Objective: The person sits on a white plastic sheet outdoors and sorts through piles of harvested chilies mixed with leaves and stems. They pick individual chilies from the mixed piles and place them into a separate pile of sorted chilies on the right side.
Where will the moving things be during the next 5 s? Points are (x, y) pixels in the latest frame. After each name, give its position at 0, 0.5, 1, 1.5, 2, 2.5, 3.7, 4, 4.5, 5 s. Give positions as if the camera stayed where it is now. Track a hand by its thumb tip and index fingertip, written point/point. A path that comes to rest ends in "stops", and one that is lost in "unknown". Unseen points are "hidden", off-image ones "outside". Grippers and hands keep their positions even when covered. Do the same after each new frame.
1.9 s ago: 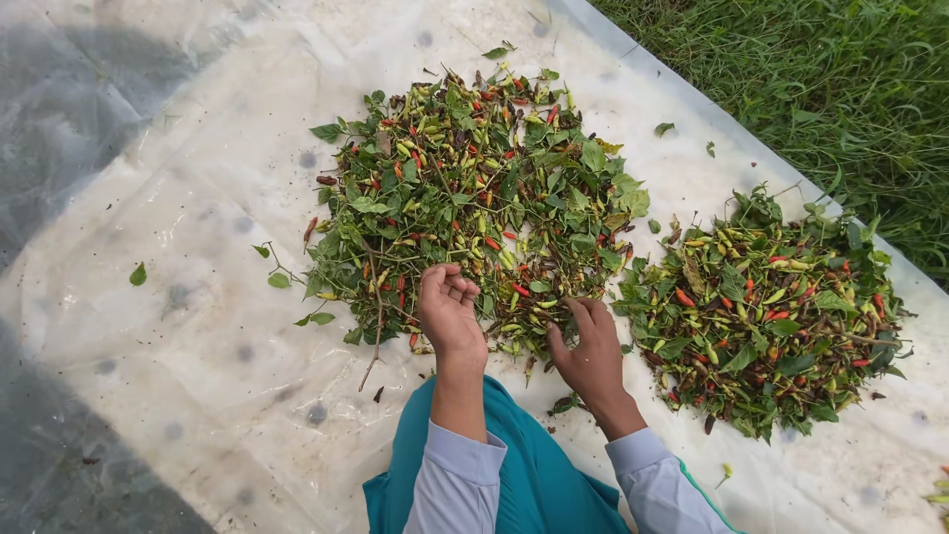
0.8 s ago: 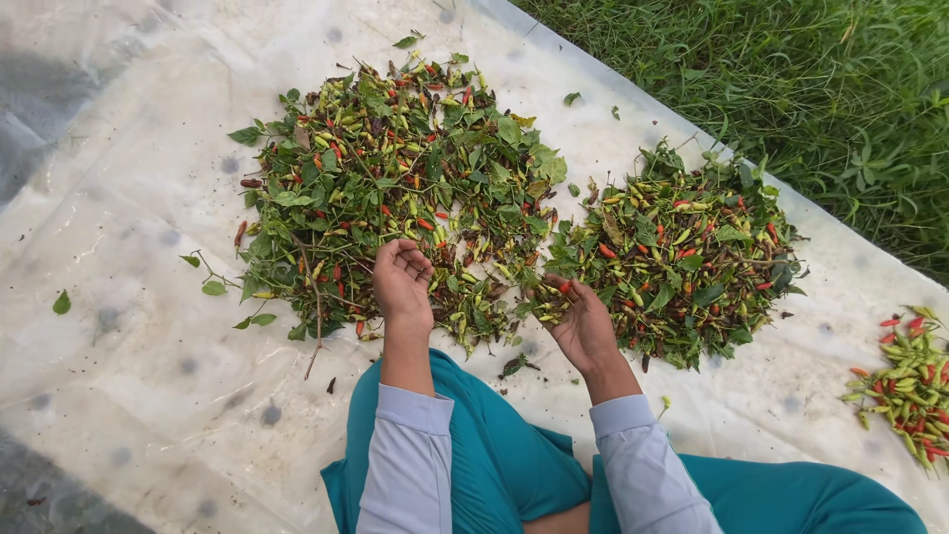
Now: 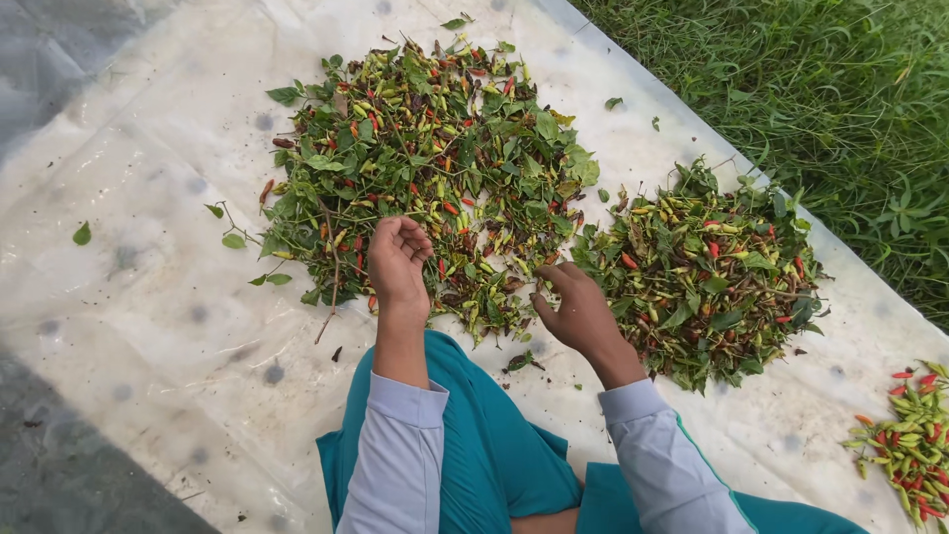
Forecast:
small bunch of green chilies: hidden (453, 273) (590, 311) (648, 359) (660, 354) (663, 350) (639, 354) (634, 349) (634, 346) (628, 337)
left hand: (396, 221)/(410, 228) (387, 222)/(402, 226) (408, 220)/(420, 227) (616, 324)/(640, 339) (631, 323)/(652, 332) (648, 343)/(654, 342) (648, 325)/(651, 357) (633, 318)/(645, 342) (634, 319)/(647, 339) (624, 311)/(641, 329)
right hand: (538, 295)/(535, 269) (459, 278)/(447, 252) (592, 306)/(593, 288) (657, 358)/(659, 331) (682, 345)/(693, 323) (694, 332)/(703, 309) (782, 297)/(777, 271) (761, 304)/(766, 276) (732, 299)/(719, 268) (760, 288)/(750, 280)

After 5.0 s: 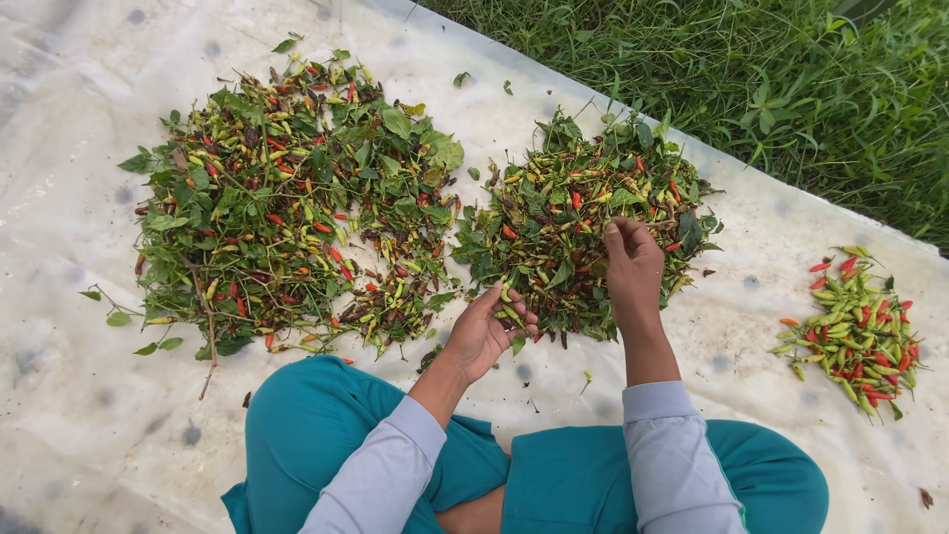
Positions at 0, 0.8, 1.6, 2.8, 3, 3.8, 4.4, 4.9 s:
small bunch of green chilies: (509, 307) (505, 307) (500, 289) (513, 282) (601, 238) (640, 209) hidden hidden
left hand: (499, 283)/(518, 297) (502, 282)/(519, 294) (488, 295)/(501, 257) (445, 268)/(480, 248) (434, 268)/(474, 254) (423, 275)/(479, 271) (436, 274)/(492, 282) (439, 274)/(490, 285)
right hand: (615, 226)/(608, 220) (503, 273)/(502, 294) (500, 289)/(499, 286) (496, 289)/(501, 284) (576, 223)/(591, 218) (652, 184)/(644, 188) (575, 214)/(582, 212) (605, 199)/(586, 197)

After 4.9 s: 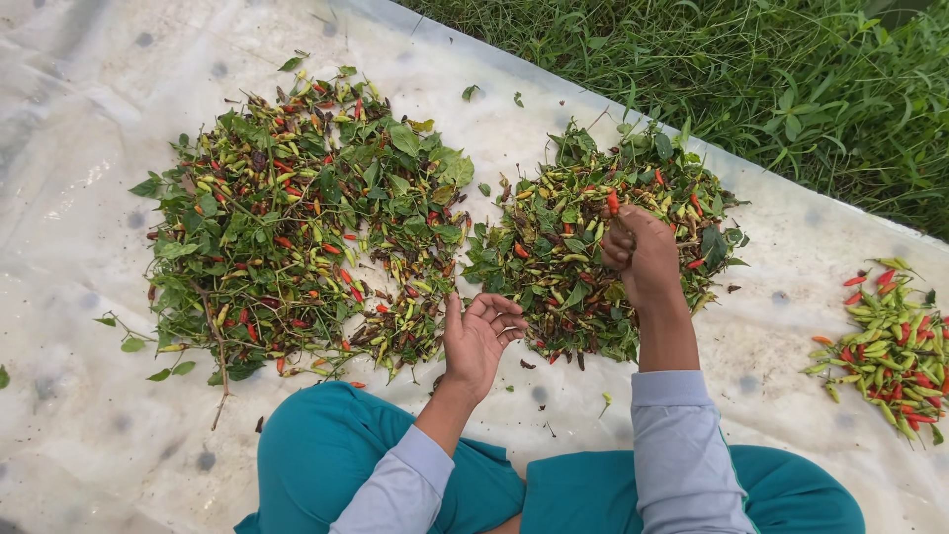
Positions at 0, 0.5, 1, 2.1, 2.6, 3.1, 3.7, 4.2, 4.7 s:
small bunch of green chilies: hidden (630, 235) (517, 279) (438, 327) (723, 320) hidden hidden hidden hidden
handful of chili scraps and leaves: hidden hidden hidden hidden hidden (417, 333) (401, 326) (494, 330) (657, 242)
left hand: (449, 295)/(503, 305) (452, 294)/(503, 304) (260, 276)/(308, 265) (256, 269)/(284, 266) (279, 270)/(293, 268) (283, 297)/(291, 311) (260, 312)/(270, 323) (266, 297)/(278, 305) (323, 289)/(330, 303)
right hand: (622, 215)/(601, 212) (636, 205)/(624, 211) (506, 264)/(497, 258) (451, 281)/(425, 301) (736, 294)/(734, 300) (770, 343)/(858, 314) (410, 347)/(373, 329) (497, 326)/(495, 303) (664, 254)/(686, 202)

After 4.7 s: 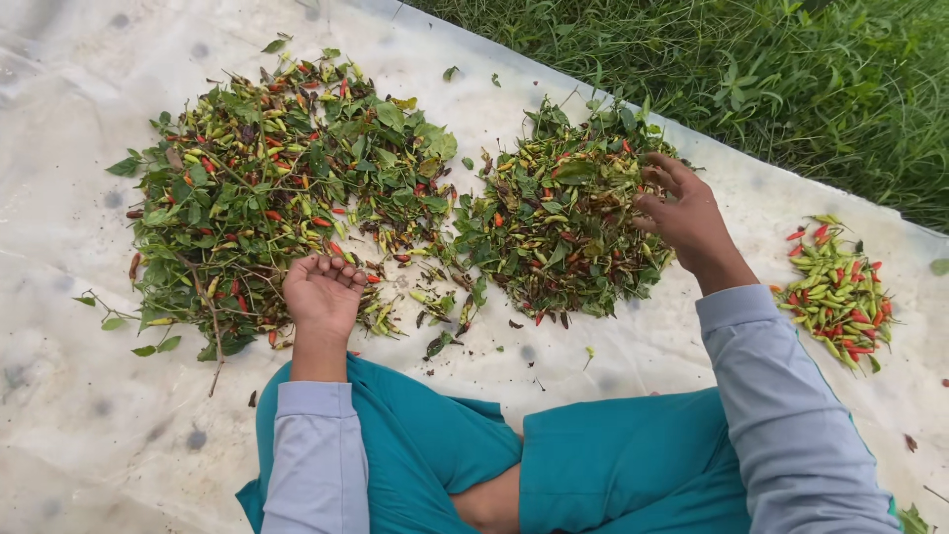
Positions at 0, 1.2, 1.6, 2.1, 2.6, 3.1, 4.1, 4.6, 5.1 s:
clump of leaves and chili debris: (430, 309) (430, 309) (430, 309) (422, 302) (399, 303) (432, 301) (545, 187) hidden hidden
left hand: (316, 255)/(323, 269) (309, 239)/(319, 249) (304, 235)/(315, 245) (276, 235)/(309, 240) (254, 244)/(285, 246) (251, 250)/(289, 244) (238, 250)/(272, 241) (249, 240)/(274, 239) (254, 235)/(276, 239)
right hand: (632, 200)/(649, 155) (493, 366)/(490, 360) (452, 365)/(472, 303) (399, 323)/(421, 269) (370, 324)/(352, 312) (413, 332)/(446, 275) (532, 182)/(529, 169) (433, 334)/(423, 302) (500, 283)/(483, 276)

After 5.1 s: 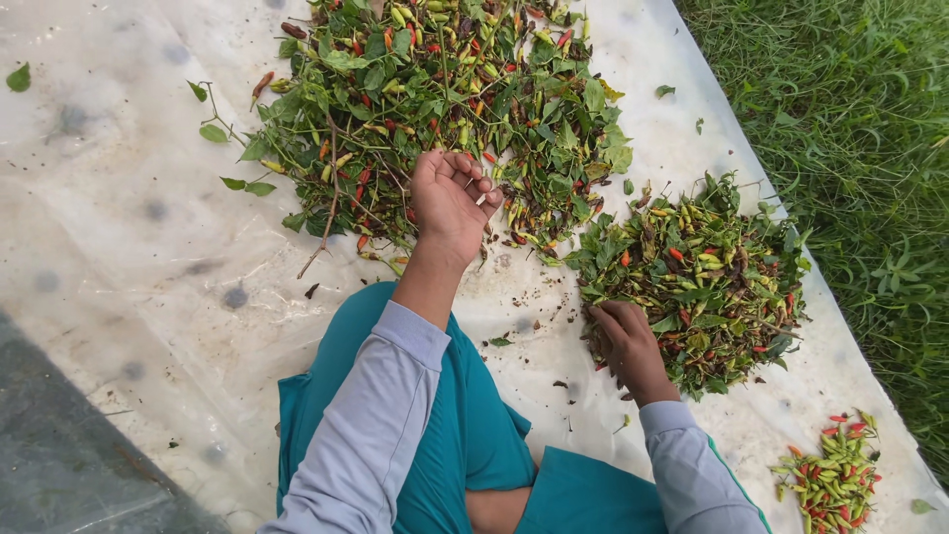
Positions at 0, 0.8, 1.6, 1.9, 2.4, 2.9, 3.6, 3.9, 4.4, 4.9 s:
large handful of chilies and leaves: (556, 193) (548, 168) (607, 269) (616, 317) (651, 365) (625, 353) (634, 352) (642, 344) (696, 340) (770, 309)
small orange chili: hidden hidden hidden hidden hidden hidden (616, 304) (630, 303) (648, 299) (612, 269)
left hand: (442, 150)/(463, 168) (452, 151)/(469, 168) (466, 152)/(478, 171) (552, 185)/(554, 206) (583, 303)/(594, 303) (586, 335)/(584, 334) (607, 303)/(608, 310) (628, 314)/(619, 312) (654, 311)/(628, 305) (618, 279)/(593, 292)
right hand: (602, 321)/(592, 306) (510, 177)/(558, 132) (615, 276)/(601, 268) (627, 316)/(615, 315) (655, 355)/(644, 354) (624, 334)/(607, 328) (636, 331)/(622, 325) (660, 320)/(634, 318) (724, 311)/(686, 297) (798, 330)/(785, 320)

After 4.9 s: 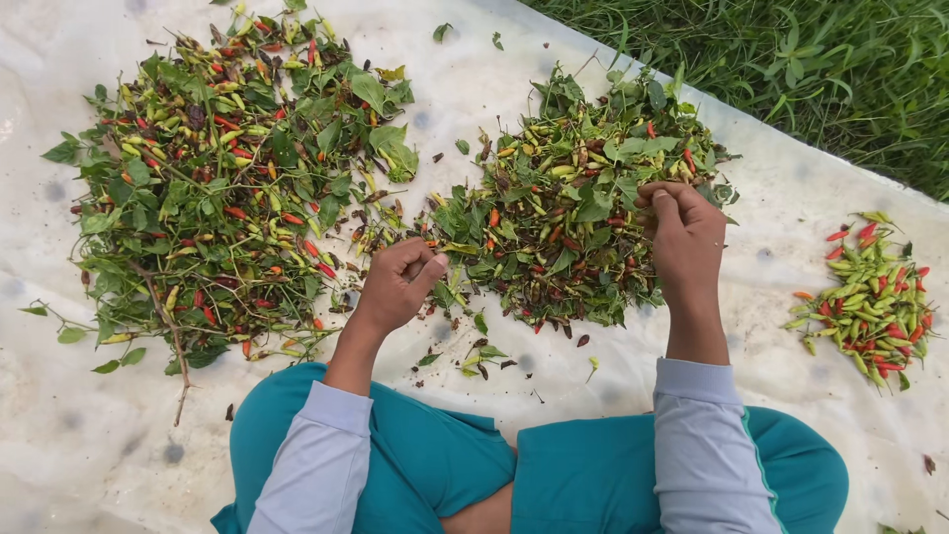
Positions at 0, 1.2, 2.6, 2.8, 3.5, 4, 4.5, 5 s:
pale green chili: hidden hidden (622, 166) (648, 163) (648, 182) (587, 208) hidden hidden
right hand: (660, 195)/(644, 193) (604, 187)/(607, 192) (641, 160)/(621, 158) (664, 156)/(642, 158) (652, 194)/(654, 175) (594, 216)/(591, 206) (473, 270)/(470, 272) (613, 185)/(620, 151)

